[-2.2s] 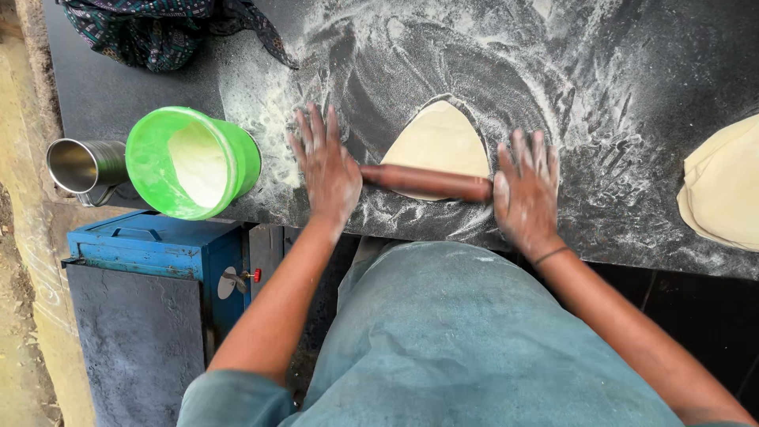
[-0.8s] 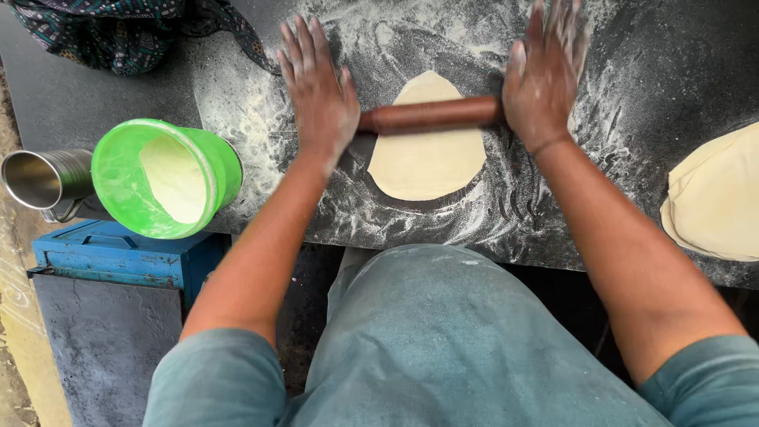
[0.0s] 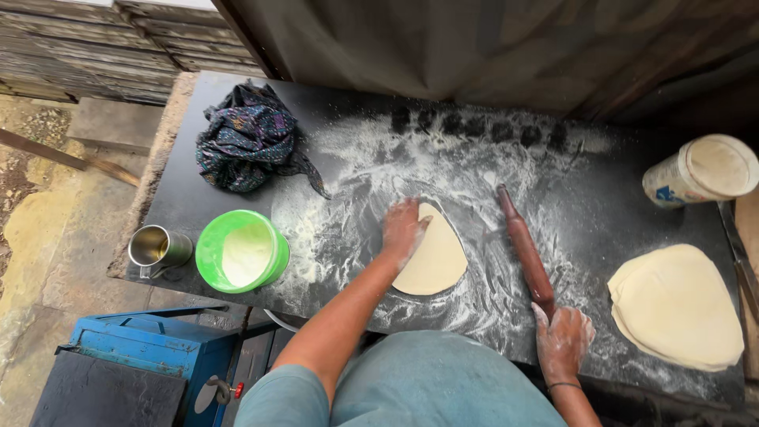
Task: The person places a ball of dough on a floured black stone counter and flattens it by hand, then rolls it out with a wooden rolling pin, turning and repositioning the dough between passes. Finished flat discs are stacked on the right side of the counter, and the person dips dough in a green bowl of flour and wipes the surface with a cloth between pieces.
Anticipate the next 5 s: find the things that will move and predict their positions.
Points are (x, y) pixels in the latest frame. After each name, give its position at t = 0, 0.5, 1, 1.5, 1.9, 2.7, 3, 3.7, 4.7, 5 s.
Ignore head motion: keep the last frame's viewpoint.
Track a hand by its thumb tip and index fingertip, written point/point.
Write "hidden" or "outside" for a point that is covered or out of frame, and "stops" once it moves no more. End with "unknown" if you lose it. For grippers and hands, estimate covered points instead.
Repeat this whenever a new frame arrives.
wooden rolling pin: (528, 256) (534, 251) (535, 253) (428, 296) (427, 248) (438, 215) (433, 303) (550, 260) (554, 252) (556, 250)
single flat dough disc: (427, 251) (415, 252) (404, 195) (429, 269) (430, 263) (435, 255) (434, 258) (430, 255) (453, 150) (460, 203)
left hand: (428, 217)/(415, 197) (395, 215)/(388, 213) (433, 206)/(417, 172) (378, 262)/(353, 232) (368, 200)/(347, 171) (387, 163)/(369, 142) (383, 280)/(380, 256) (427, 219)/(415, 214) (486, 143)/(490, 130) (461, 233)/(466, 234)
right hand: (533, 311)/(554, 317) (540, 302)/(562, 311) (543, 308)/(563, 317) (477, 335)/(490, 318) (481, 224)/(502, 203) (486, 177)/(504, 158) (471, 321)/(487, 300) (550, 313)/(569, 324) unknown

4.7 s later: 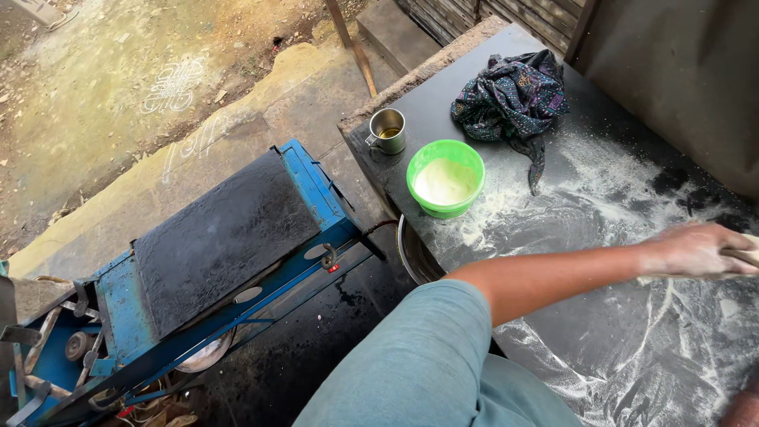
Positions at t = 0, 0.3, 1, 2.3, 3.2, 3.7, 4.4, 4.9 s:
wooden rolling pin: outside outside (687, 402) (586, 315) outside outside (529, 359) (541, 346)
single flat dough disc: (726, 254) (665, 306) (586, 338) (584, 324) (578, 328) (586, 267) (558, 341) (564, 336)
left hand: outside (638, 332)/(640, 337) (609, 354)/(620, 299) (570, 238)/(575, 205) (629, 298)/(618, 289) (618, 306)/(636, 265) (512, 278)/(532, 248) (530, 267)/(536, 232)

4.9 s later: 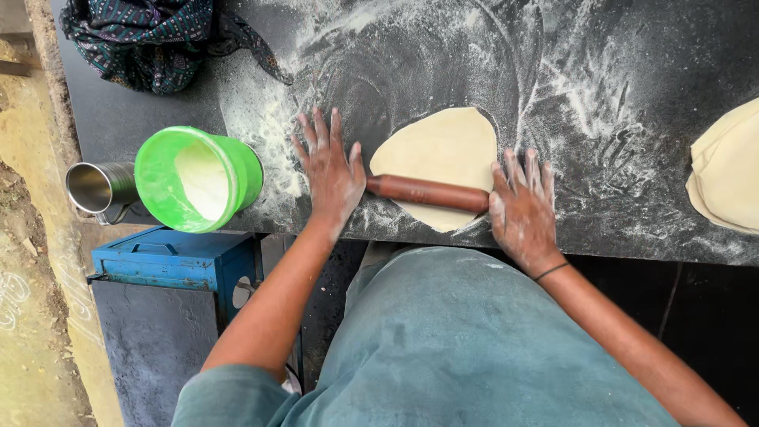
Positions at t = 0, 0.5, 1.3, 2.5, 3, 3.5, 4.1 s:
wooden rolling pin: (431, 193) (422, 190) (431, 153) (468, 175) (576, 94) (577, 94) (500, 151)
single flat dough disc: (436, 167) (434, 160) (436, 153) (423, 149) (417, 115) (437, 130) (470, 155)
left hand: (360, 138)/(329, 101) (349, 150)/(323, 118) (355, 117)/(335, 81) (391, 141)/(373, 109) (440, 60)/(413, 32) unknown
right hand: (495, 187)/(499, 155) (478, 189)/(482, 154) (505, 108)/(520, 72) (517, 219)/(538, 212) (562, 171)/(580, 178) (563, 171)/(578, 180) (535, 213)/(556, 201)

